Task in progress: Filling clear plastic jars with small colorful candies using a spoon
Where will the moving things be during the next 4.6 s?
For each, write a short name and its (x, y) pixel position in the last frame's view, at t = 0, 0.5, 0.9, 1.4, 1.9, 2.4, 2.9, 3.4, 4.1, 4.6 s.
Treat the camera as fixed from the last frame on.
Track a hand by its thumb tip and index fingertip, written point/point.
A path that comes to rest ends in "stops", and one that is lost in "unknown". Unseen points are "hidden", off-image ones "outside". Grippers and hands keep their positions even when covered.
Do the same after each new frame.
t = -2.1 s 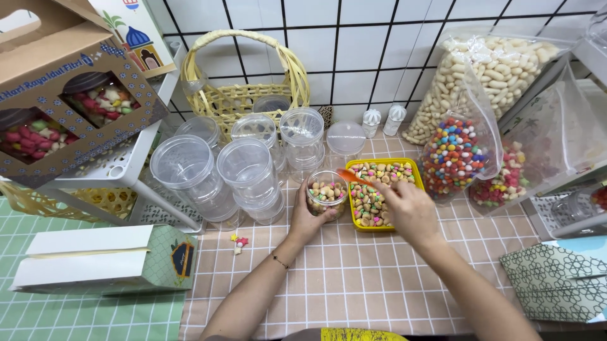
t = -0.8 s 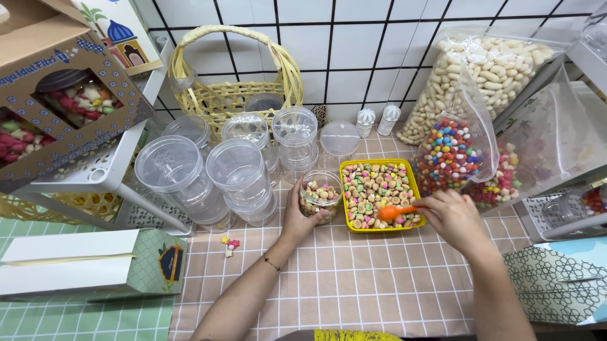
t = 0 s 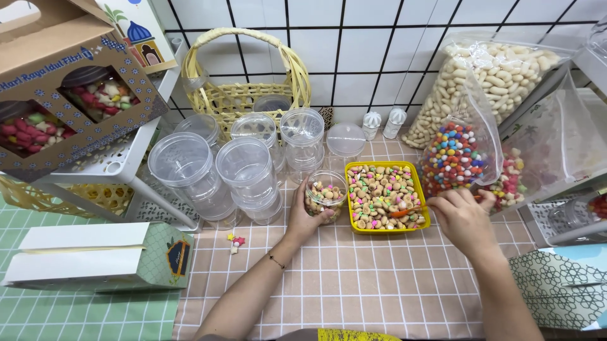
orange plastic spoon: (410, 210) (398, 196) (398, 187) (384, 166) (390, 170) (396, 190) (397, 187) (382, 182) (400, 185) (397, 196)
right hand: (431, 207)/(431, 204) (423, 193)/(420, 191) (421, 198)/(416, 191) (403, 176)/(398, 169) (422, 184)/(408, 176) (415, 201)/(410, 195) (412, 198)/(409, 190) (398, 196)/(391, 185) (425, 188)/(412, 187) (417, 200)/(407, 193)

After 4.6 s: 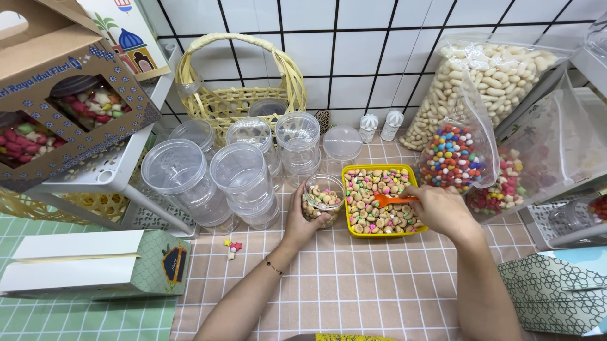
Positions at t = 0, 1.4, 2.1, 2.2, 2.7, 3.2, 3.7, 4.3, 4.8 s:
orange plastic spoon: (395, 200) (370, 192) (382, 200) (391, 196) (389, 214) (399, 189) (397, 192) (391, 201) (392, 194)
right hand: (414, 203)/(404, 196) (399, 199)/(390, 196) (404, 200)/(396, 197) (412, 200)/(403, 196) (411, 213)/(401, 209) (421, 197)/(414, 192) (416, 198)/(410, 194) (403, 206)/(400, 201) (402, 200)/(401, 194)

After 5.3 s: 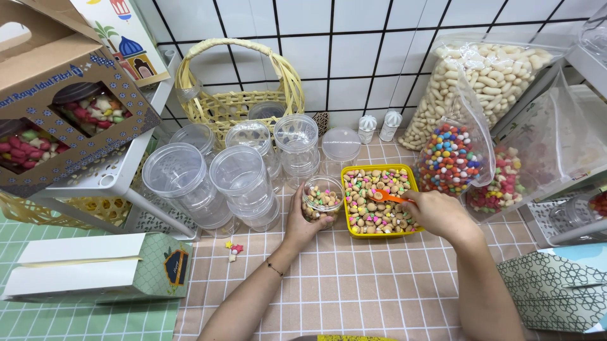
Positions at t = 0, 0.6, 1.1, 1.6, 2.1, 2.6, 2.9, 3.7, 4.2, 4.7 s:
orange plastic spoon: (392, 198) (393, 202) (402, 191) (378, 198) (394, 199) (386, 195) (384, 198) (381, 191) (383, 194) (386, 201)
right hand: (406, 202)/(404, 200) (405, 206)/(403, 201) (417, 201)/(413, 194) (402, 203)/(386, 196) (419, 206)/(403, 202) (410, 200)/(392, 196) (408, 204)/(389, 200) (411, 205)/(390, 197) (412, 206)/(390, 200) (415, 211)/(395, 206)

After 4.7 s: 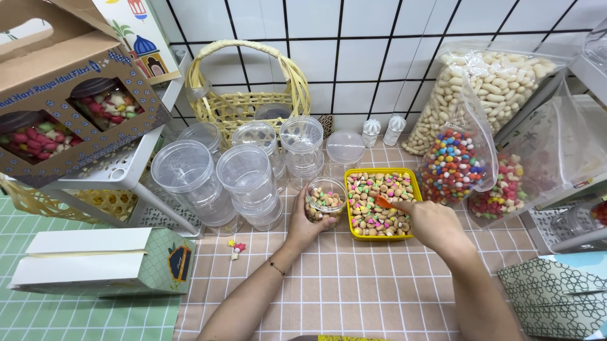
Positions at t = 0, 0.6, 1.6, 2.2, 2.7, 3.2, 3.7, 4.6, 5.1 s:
orange plastic spoon: (389, 205) (391, 210) (387, 205) (386, 207) (385, 203) (398, 197) (392, 193) (381, 207) (387, 211)
right hand: (418, 215)/(397, 209) (409, 216)/(397, 208) (407, 216)/(394, 210) (410, 220)/(395, 213) (410, 216)/(396, 206) (421, 211)/(408, 202) (411, 205)/(396, 195) (406, 216)/(386, 210) (403, 219)/(393, 210)

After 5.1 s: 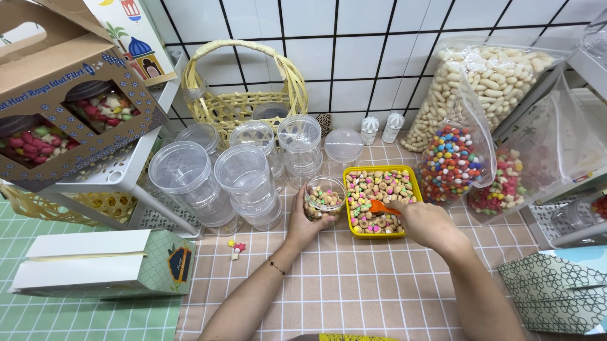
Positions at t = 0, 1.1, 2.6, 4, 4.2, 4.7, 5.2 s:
orange plastic spoon: (386, 209) (386, 214) (380, 221) (369, 183) (383, 195) (374, 202) (382, 224)
right hand: (402, 217)/(392, 208) (403, 220)/(391, 213) (404, 227)/(388, 225) (390, 200)/(376, 186) (404, 208)/(391, 194) (397, 207)/(382, 206) (401, 219)/(387, 222)

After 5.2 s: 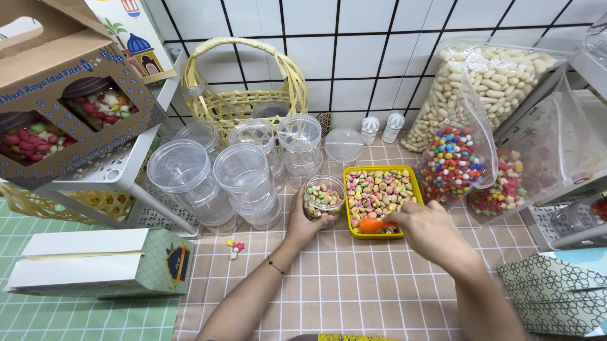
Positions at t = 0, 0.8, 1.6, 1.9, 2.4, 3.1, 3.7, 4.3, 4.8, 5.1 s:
orange plastic spoon: (381, 224) (400, 192) (399, 197) (398, 198) (406, 187) (384, 177) (395, 201) (405, 189) (378, 186) (357, 183)
right hand: (401, 219)/(387, 222) (420, 194)/(413, 185) (413, 204)/(409, 201) (403, 206)/(403, 201) (418, 195)/(418, 191) (405, 191)/(392, 178) (411, 206)/(397, 200) (422, 199)/(409, 189) (394, 200)/(380, 186) (380, 198)/(365, 186)

